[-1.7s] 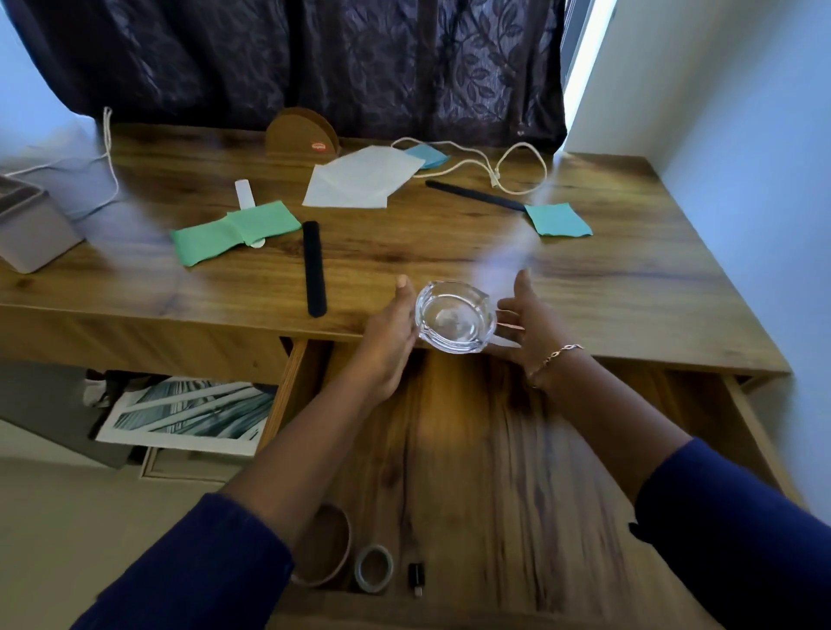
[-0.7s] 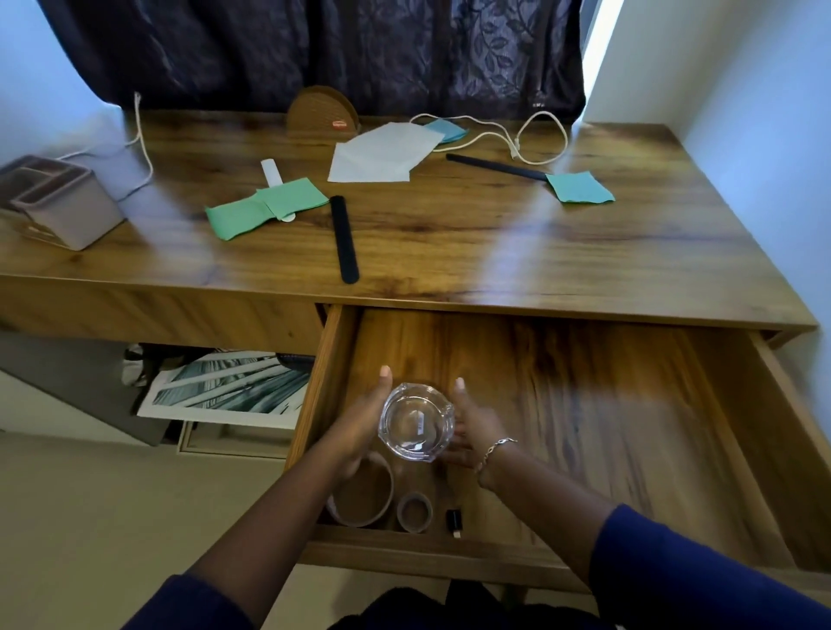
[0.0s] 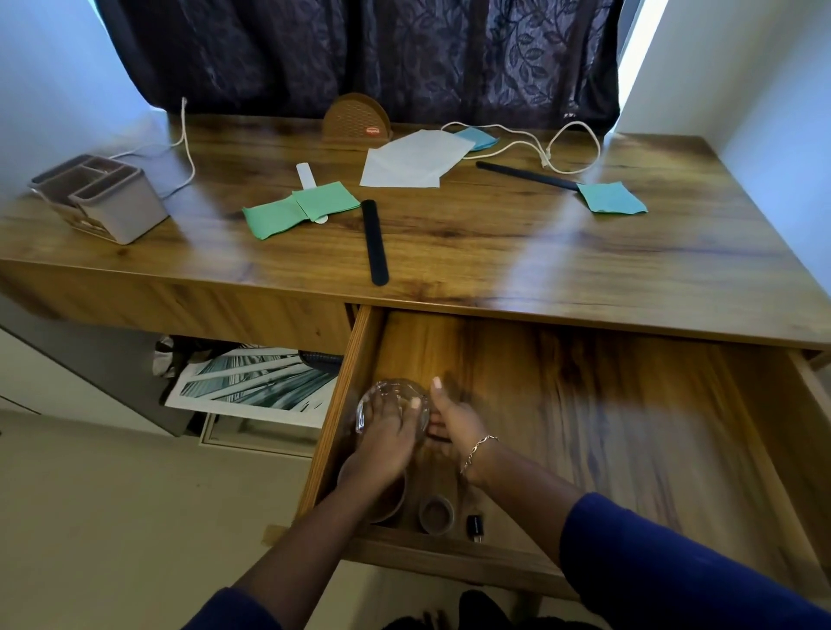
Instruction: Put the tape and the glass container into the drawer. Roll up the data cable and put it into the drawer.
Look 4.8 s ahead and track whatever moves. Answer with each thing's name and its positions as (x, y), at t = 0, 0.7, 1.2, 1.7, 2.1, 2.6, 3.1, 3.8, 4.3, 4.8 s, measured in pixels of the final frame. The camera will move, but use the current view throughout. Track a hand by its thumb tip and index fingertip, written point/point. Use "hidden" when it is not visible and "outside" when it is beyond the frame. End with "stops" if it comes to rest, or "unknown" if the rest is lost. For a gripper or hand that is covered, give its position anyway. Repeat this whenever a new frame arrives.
wooden desk drawer: (571, 448) (571, 448) (589, 465) (603, 459) (582, 407) (566, 359) (558, 344) hidden hidden hidden
left hand: (418, 391)/(401, 382) (470, 459)/(443, 392) (544, 596)/(519, 462) (545, 537)/(507, 437) (541, 433)/(526, 341) (531, 327)/(523, 280) (508, 342)/(515, 312) (539, 212)/(515, 217) (529, 164)/(519, 169) (537, 150)/(544, 150)
right hand: (429, 380)/(420, 409) (492, 419)/(496, 433) (554, 531)/(558, 496) (548, 549)/(553, 478) (543, 434)/(563, 357) (553, 336)/(557, 277) (536, 341)/(555, 303) (586, 188)/(584, 188) (583, 128)/(581, 135) (539, 166)/(530, 162)

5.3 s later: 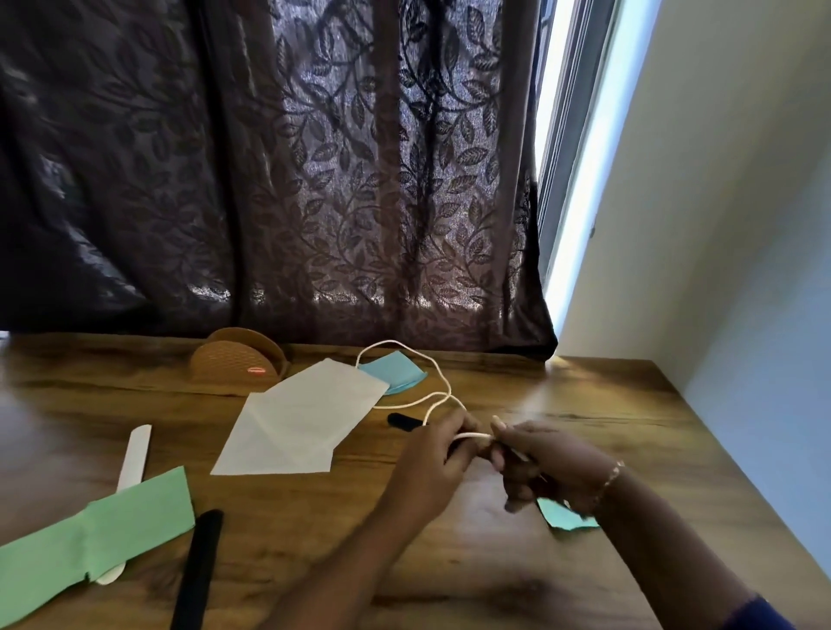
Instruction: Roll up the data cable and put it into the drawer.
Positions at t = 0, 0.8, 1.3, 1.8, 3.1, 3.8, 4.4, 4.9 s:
white data cable: (452, 418) (542, 408) (563, 419) (559, 405) (539, 402) (534, 487) (544, 405) (506, 530)
left hand: (486, 431)/(487, 435) (506, 406)/(516, 406) (553, 396)/(565, 407) (546, 405)/(532, 407) (543, 374)/(520, 391) (498, 418)/(491, 408) (490, 493)/(507, 456) (533, 476)/(542, 485)
right hand: (483, 415)/(495, 462) (563, 390)/(555, 402) (603, 348)/(608, 390) (558, 392)/(569, 432) (592, 338)/(594, 384) (531, 429)/(546, 522) (510, 409)/(516, 453) (512, 482)/(557, 523)

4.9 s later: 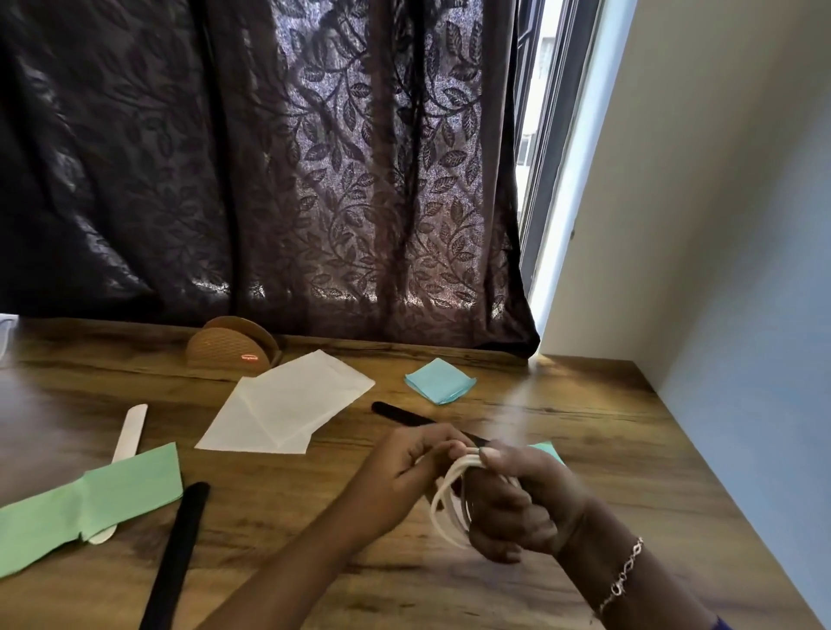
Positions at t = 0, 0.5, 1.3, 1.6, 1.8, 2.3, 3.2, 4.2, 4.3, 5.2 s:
white data cable: (454, 494) (461, 489) (465, 484) (437, 465) (444, 471) (432, 478) (428, 485) (448, 497) (455, 495) (636, 606)
left hand: (474, 440)/(491, 455) (487, 466)/(495, 463) (473, 439)/(485, 465) (451, 417)/(459, 440) (440, 438)/(439, 429) (452, 463)/(446, 447) (414, 474)/(415, 460) (446, 524)/(437, 498) (447, 512)/(438, 493) (594, 592)/(613, 593)
right hand: (456, 445)/(494, 483) (461, 444)/(483, 493) (455, 459)/(441, 494) (440, 456)/(425, 459) (444, 435)/(429, 458) (441, 448)/(427, 467) (426, 486)/(417, 464) (428, 505)/(439, 473) (432, 500)/(444, 470) (635, 591)/(631, 576)

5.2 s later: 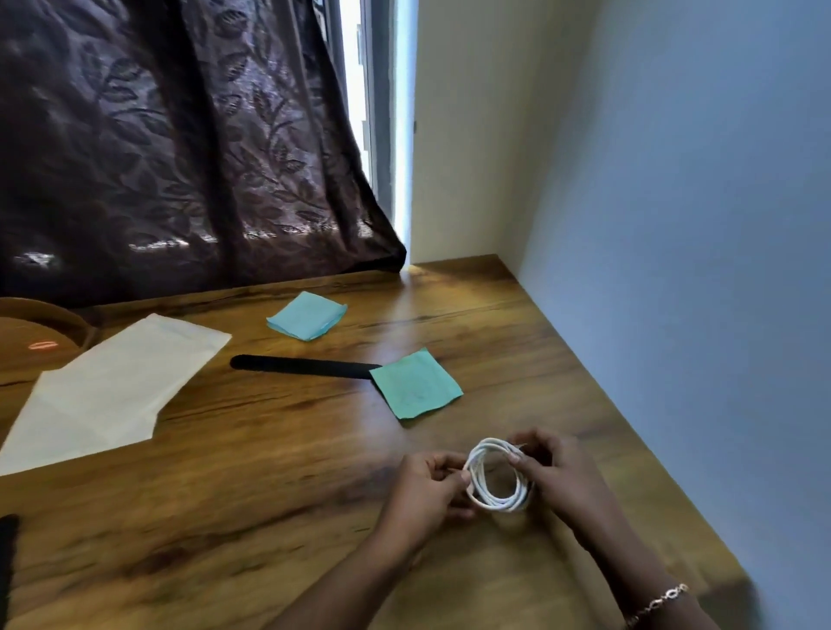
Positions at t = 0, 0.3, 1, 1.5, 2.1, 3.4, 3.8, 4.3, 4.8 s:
white data cable: (497, 474) (510, 479) (515, 488) stops
left hand: (469, 471)/(483, 467) (485, 474)/(497, 473) (351, 504)/(333, 487) outside/(14, 471) outside outside outside outside outside
right hand: (504, 457)/(500, 446) (515, 461)/(518, 454) (384, 471)/(380, 447) outside/(98, 455) outside outside outside outside unknown

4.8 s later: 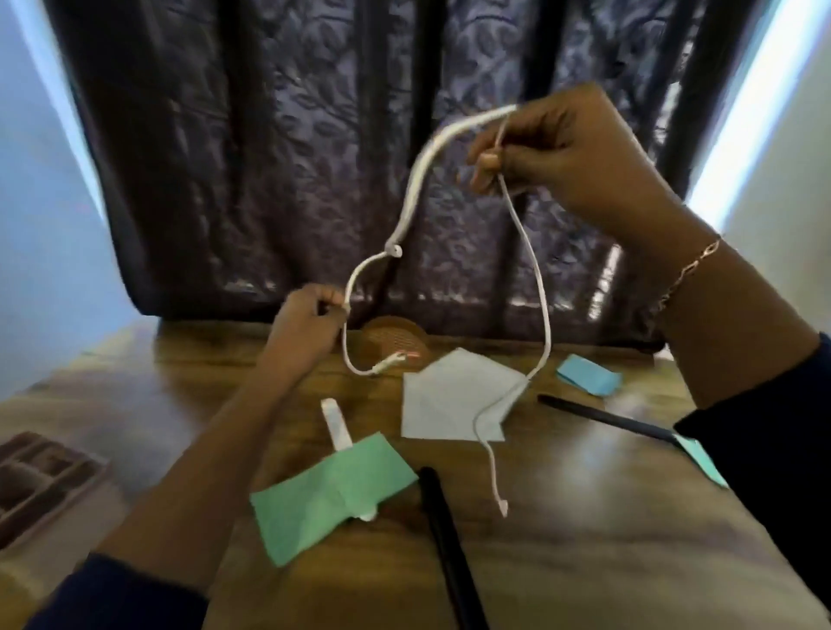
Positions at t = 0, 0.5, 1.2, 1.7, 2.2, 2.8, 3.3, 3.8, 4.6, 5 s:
white data cable: (448, 195) (592, 367) (605, 495) (696, 526) (692, 537) (714, 517) (696, 478) (687, 425) (703, 373) (703, 453)
left hand: (343, 305)/(349, 304) (666, 454)/(652, 464) (592, 461)/(610, 469) (677, 470)/(665, 496) (631, 499)/(619, 509) (737, 509)/(729, 501) (671, 413)/(658, 417) (648, 438)/(656, 465) (641, 420)/(654, 445) (701, 393)/(662, 397)
right hand: (474, 160)/(461, 151) (640, 280)/(634, 285) (729, 588)/(729, 570) (743, 492)/(743, 533) outside (825, 362)/(790, 330) (700, 443)/(691, 526) (821, 340)/(761, 349) (822, 298)/(779, 285) (697, 431)/(711, 509)

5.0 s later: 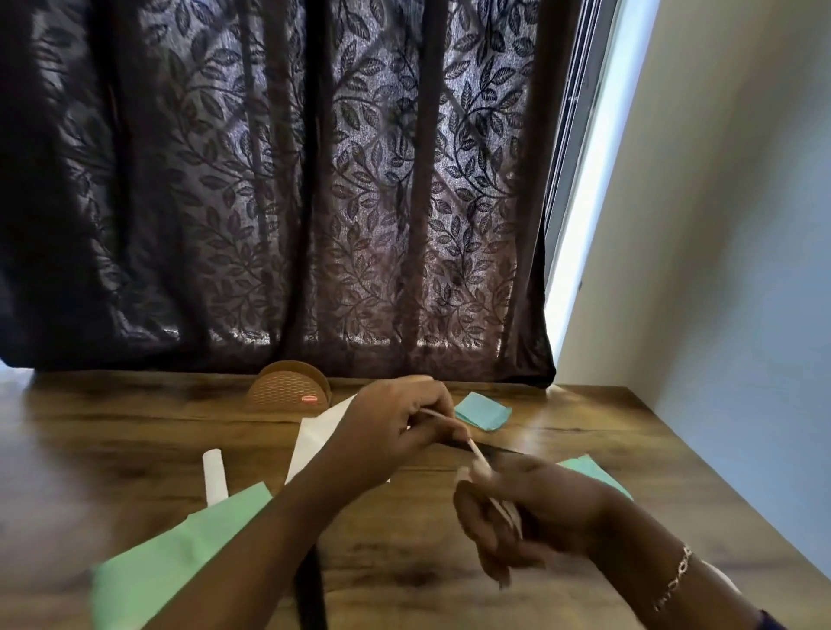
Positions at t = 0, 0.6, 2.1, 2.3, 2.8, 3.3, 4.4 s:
white data cable: (487, 474) (506, 424) (473, 551) (476, 556) (478, 591) (436, 557) (393, 532)
left hand: (471, 420)/(454, 425) (482, 464)/(468, 463) (468, 563)/(469, 522) (479, 532)/(478, 521) (470, 527)/(462, 556) (426, 508)/(428, 529) (371, 471)/(380, 487)
right hand: (458, 453)/(468, 524) (472, 416)/(472, 463) (451, 585)/(437, 610) (446, 583)/(454, 619) (417, 552)/(404, 588) (394, 543)/(380, 563) (413, 544)/(392, 517)

